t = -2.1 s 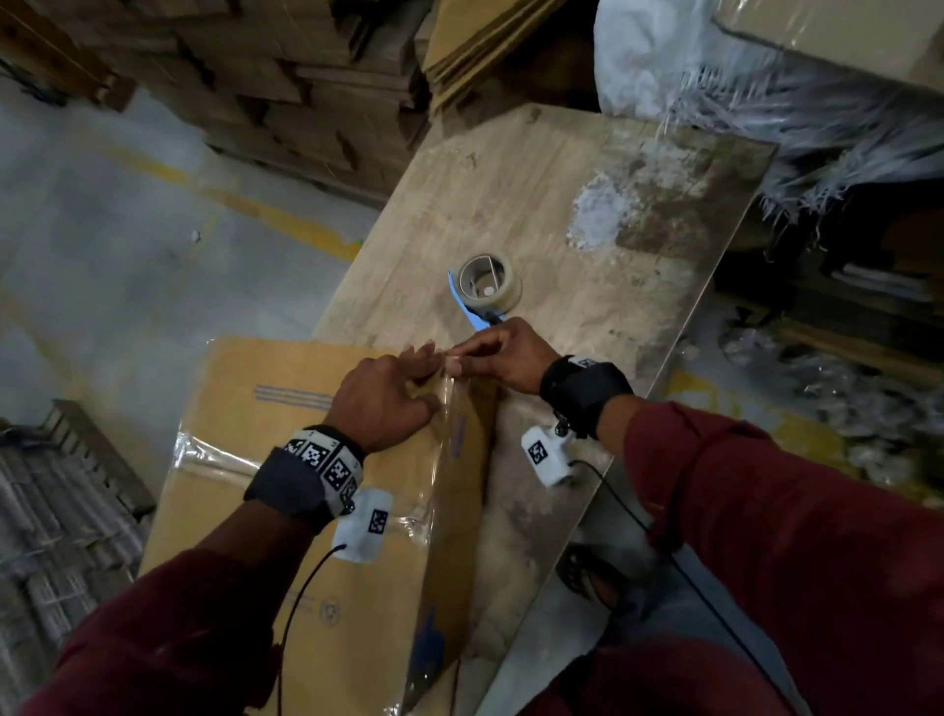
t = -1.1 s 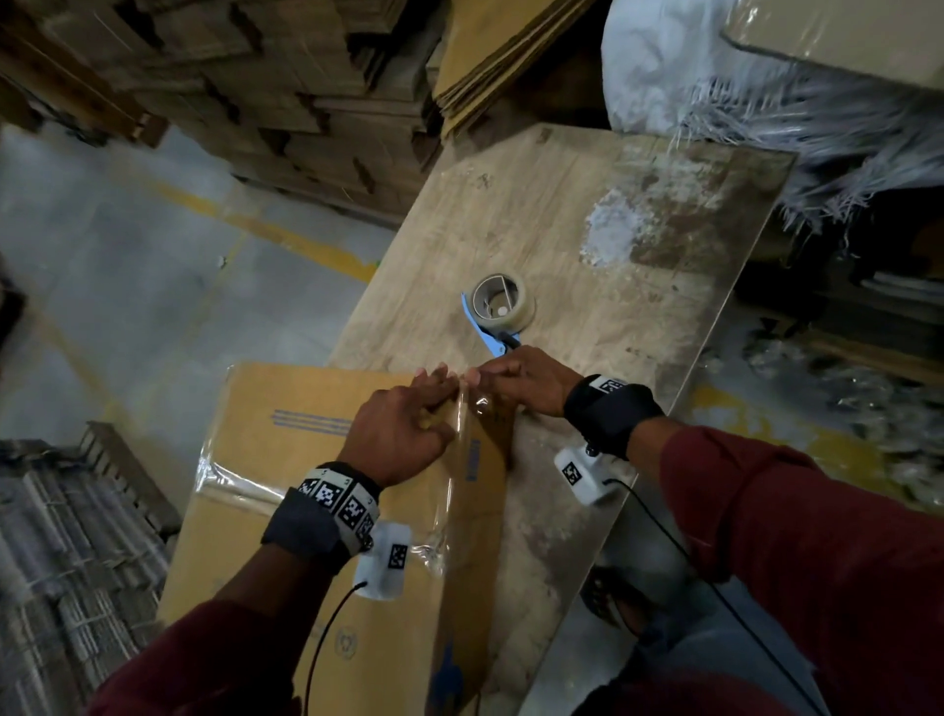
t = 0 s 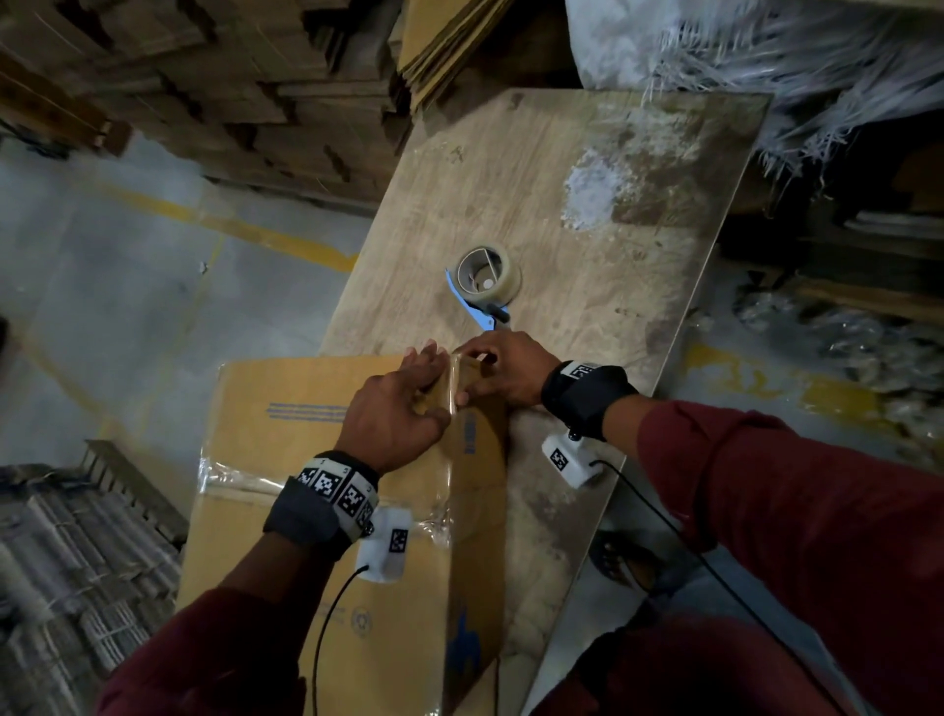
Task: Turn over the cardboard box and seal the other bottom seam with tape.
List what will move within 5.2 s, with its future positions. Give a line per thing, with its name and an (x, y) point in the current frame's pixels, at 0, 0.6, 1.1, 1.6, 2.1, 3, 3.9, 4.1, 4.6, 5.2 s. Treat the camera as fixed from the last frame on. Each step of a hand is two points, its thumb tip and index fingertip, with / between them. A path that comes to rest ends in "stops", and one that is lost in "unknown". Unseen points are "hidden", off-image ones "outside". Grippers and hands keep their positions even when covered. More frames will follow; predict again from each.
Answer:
taped brown Flipkart cardboard box: (351, 517) (341, 535) (318, 538) (307, 536) (282, 551) (278, 561) (286, 545) (287, 546) (283, 557) (267, 572)
left hand: (440, 413)/(447, 353) (439, 425)/(443, 353) (396, 495)/(381, 458) (333, 695)/(334, 676) outside/(358, 683) outside/(361, 680) (439, 715)/(356, 681) (433, 712)/(355, 682) (421, 709)/(356, 685) (337, 681)/(290, 673)
right hand: (456, 401)/(454, 359) (446, 460)/(451, 327) (444, 508)/(414, 403) (433, 559)/(388, 494) (417, 672)/(364, 595) outside/(347, 639) outside/(362, 640) (424, 711)/(361, 642) outside/(360, 638) (353, 565)/(349, 507)

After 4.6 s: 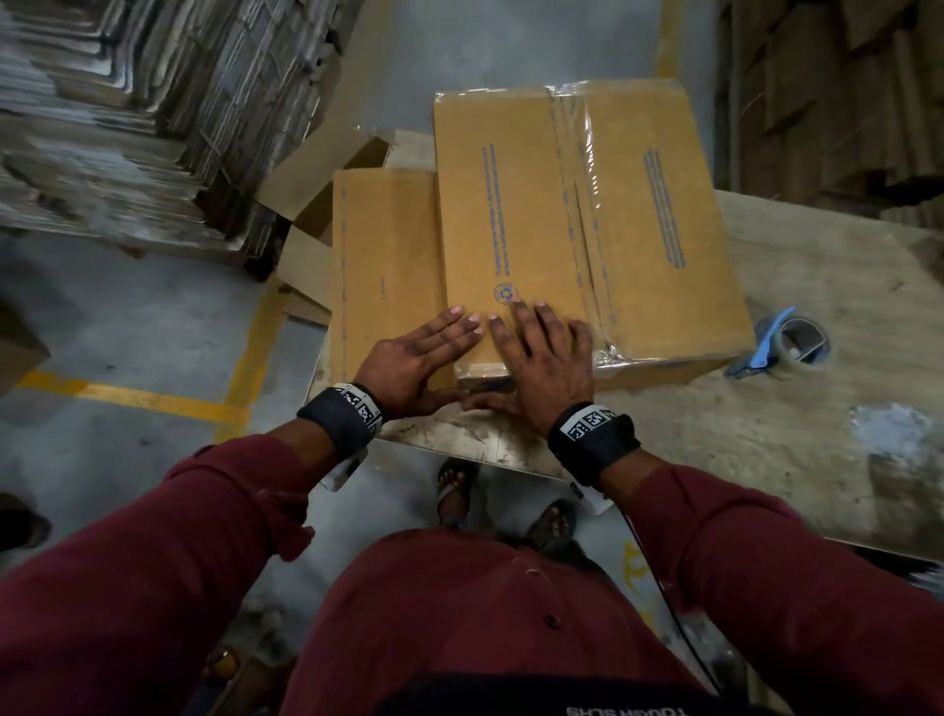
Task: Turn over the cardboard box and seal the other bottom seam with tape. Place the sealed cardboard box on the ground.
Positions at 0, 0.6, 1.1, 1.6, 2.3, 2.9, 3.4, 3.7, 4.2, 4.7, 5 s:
taped brown Flipkart cardboard box: (580, 236) (594, 235) (599, 251) (588, 219) (388, 135) (248, 248) (354, 280) (380, 257) (373, 271) (460, 255) (461, 260)
left hand: (471, 386)/(477, 327) (536, 327)/(505, 275) (623, 379)/(635, 333) (650, 365)/(603, 289) (381, 77)/(382, 118) (209, 246)/(209, 349) (448, 375)/(390, 366) (443, 373)/(404, 351) (362, 274)/(346, 266) (497, 263)/(464, 193) (493, 196)/(447, 208)
right hand: (467, 397)/(499, 316) (610, 312)/(634, 288) (724, 341)/(710, 357) (779, 244)/(758, 243) (422, 314)/(396, 263) (372, 328)/(361, 174) (496, 398)/(446, 327) (515, 384)/(496, 323) (380, 329)/(411, 306) (631, 342)/(633, 293) (605, 275)/(595, 223)

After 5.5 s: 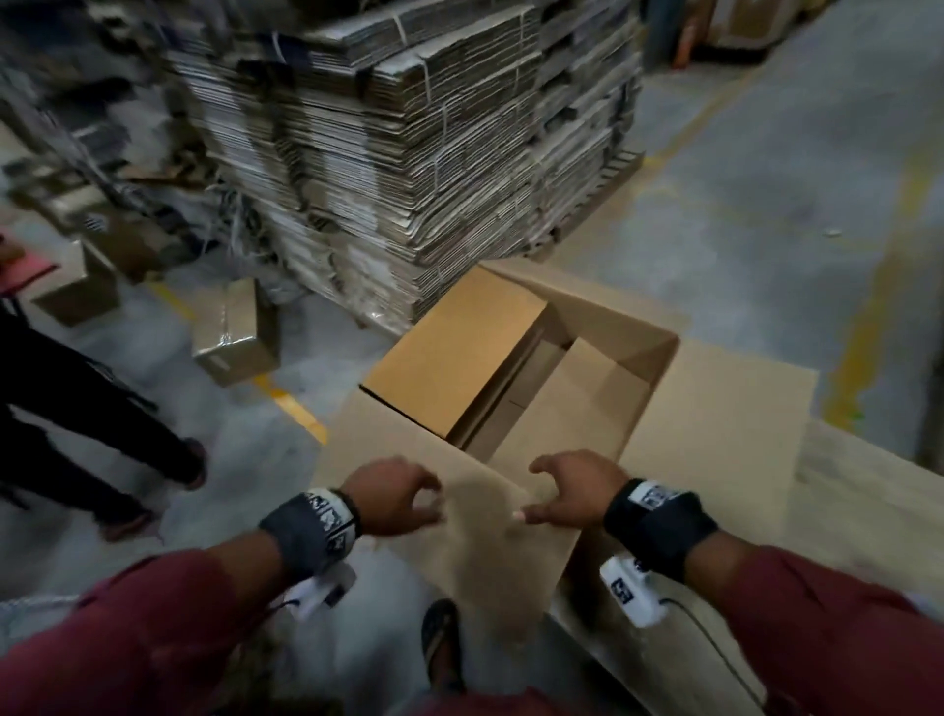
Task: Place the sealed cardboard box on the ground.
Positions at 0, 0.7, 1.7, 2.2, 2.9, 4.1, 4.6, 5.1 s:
taped brown Flipkart cardboard box: (531, 413) (548, 398) (328, 373) (359, 405) (366, 401) hidden hidden hidden
left hand: (447, 515)/(438, 488) (385, 327)/(392, 288) (252, 380)/(227, 382) (311, 443)/(303, 446) (352, 442)/(345, 446) outside outside outside
right hand: (512, 517)/(530, 464) (659, 515)/(646, 496) (386, 328)/(395, 321) (405, 392)/(414, 397) (419, 414)/(421, 420) outside outside outside

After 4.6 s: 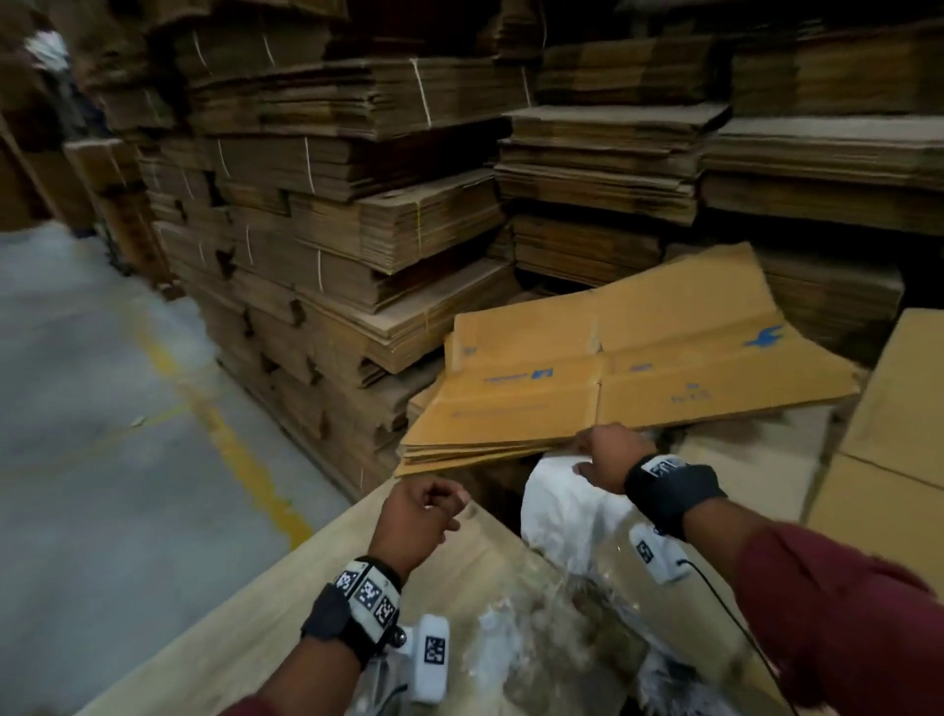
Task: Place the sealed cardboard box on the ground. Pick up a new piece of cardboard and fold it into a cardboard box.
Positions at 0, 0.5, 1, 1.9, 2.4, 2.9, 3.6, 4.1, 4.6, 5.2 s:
brown cardboard box marked R13: (619, 362) (620, 336) (562, 360) outside outside outside outside outside outside outside
left hand: (462, 495)/(461, 499) (469, 447)/(479, 446) (418, 424)/(416, 423) outside unknown
right hand: (573, 466)/(577, 454) (574, 429)/(567, 423) (508, 303)/(487, 297) outside outside outside outside outside outside outside

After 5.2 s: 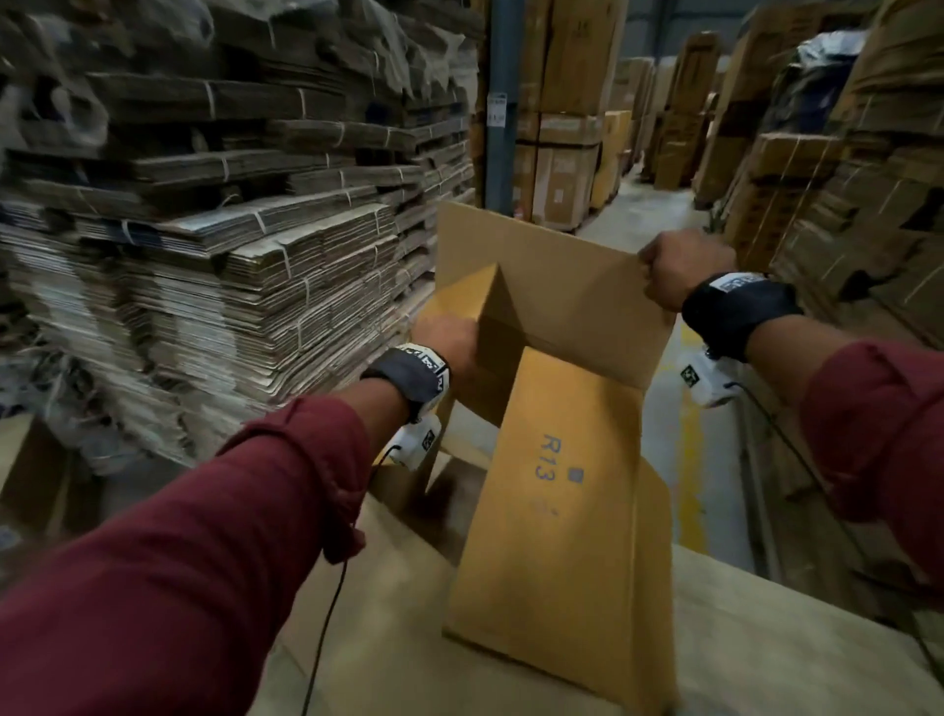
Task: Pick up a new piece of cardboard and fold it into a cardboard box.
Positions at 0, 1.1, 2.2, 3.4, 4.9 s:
brown cardboard box marked R13: (531, 450) (566, 525) (604, 509) (531, 514) (526, 573)
left hand: (468, 366)/(468, 351) (509, 386)/(509, 357) (539, 404)/(499, 331) (511, 593)/(469, 509) (585, 688)/(543, 580)
right hand: (656, 278)/(652, 278) (598, 492)/(607, 461) (625, 415)/(629, 405) (617, 570)/(632, 518) (690, 650)/(667, 607)

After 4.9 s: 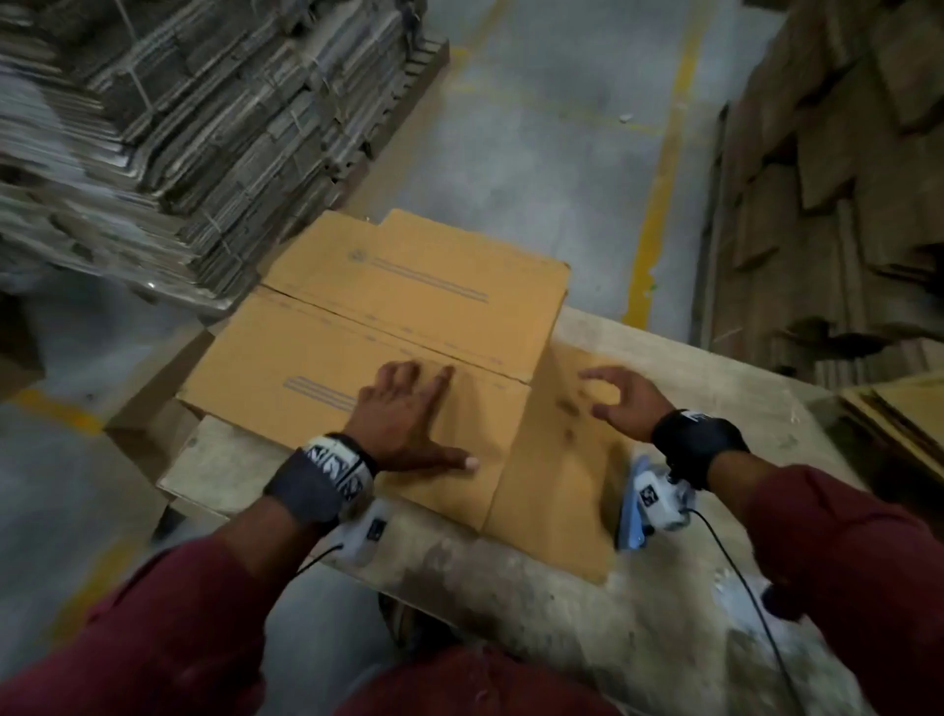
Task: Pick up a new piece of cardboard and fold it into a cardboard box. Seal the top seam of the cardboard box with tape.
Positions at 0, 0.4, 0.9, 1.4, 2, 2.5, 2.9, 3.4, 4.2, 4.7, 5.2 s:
brown cardboard box marked R13: (406, 362) (447, 365) (519, 387) (517, 396) (466, 404) stops
blue tape dispenser with clear tape: (642, 505) (673, 515) (911, 440) (698, 339) (177, 265) (77, 344) outside outside outside (253, 335) (290, 373)
left hand: (474, 456)/(443, 364) (531, 466)/(493, 365) (678, 493)/(631, 383) (522, 415)/(482, 328) (312, 307)/(339, 328) (272, 324)/(300, 335) (263, 344)/(302, 352) (304, 382)/(320, 372) (295, 372)/(298, 373) (283, 385)/(282, 391) (304, 397)/(284, 401)
right hand: (592, 413)/(578, 378) (667, 498)/(635, 488) (841, 413)/(802, 402) (672, 334)/(665, 300) (440, 325)/(404, 281) (376, 387)/(348, 343) (360, 387)/(330, 341) (366, 392)/(333, 345) (373, 400)/(334, 316) (466, 376)/(423, 338) (441, 398)/(408, 367)

